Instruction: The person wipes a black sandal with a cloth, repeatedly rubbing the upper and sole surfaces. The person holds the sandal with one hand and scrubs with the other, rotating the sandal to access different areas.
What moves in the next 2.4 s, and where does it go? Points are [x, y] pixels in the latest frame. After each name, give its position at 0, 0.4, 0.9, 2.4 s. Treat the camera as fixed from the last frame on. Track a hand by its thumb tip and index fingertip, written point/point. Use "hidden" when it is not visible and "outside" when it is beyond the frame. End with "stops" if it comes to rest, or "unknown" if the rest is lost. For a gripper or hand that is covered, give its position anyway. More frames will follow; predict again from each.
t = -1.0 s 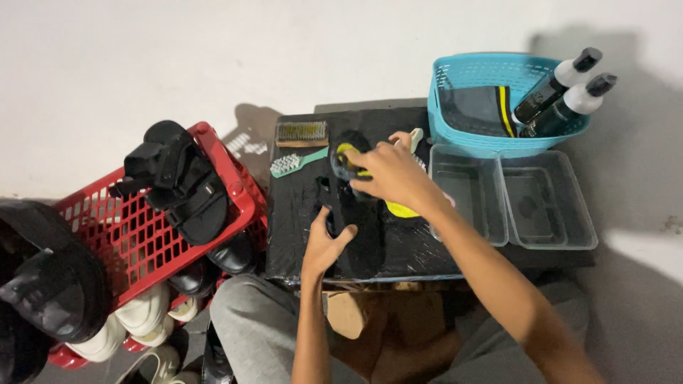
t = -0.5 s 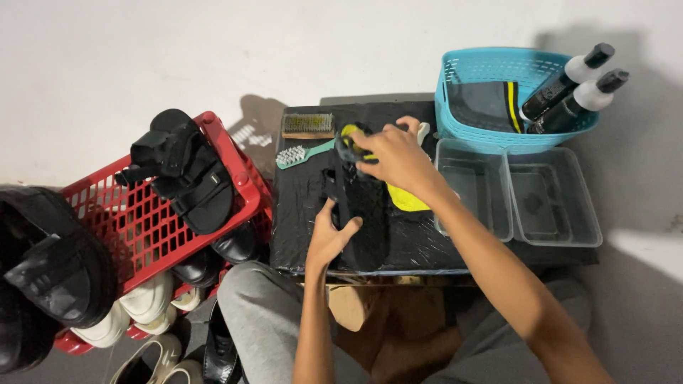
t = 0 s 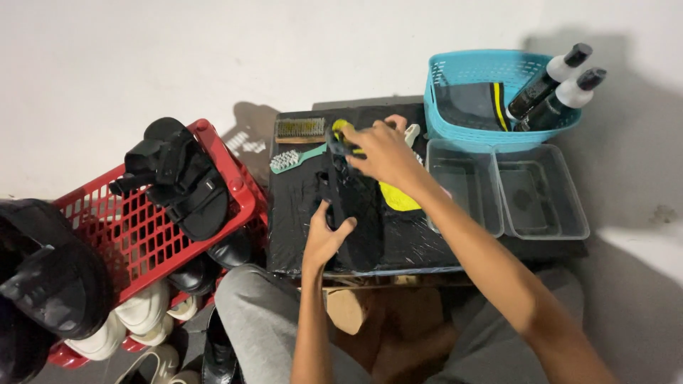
grey and yellow cloth: [345, 143] [354, 145] [365, 147] [355, 134]
right hand: [349, 159]/[344, 138] [362, 150]/[358, 120] [372, 168]/[362, 140] [357, 148]/[356, 120]

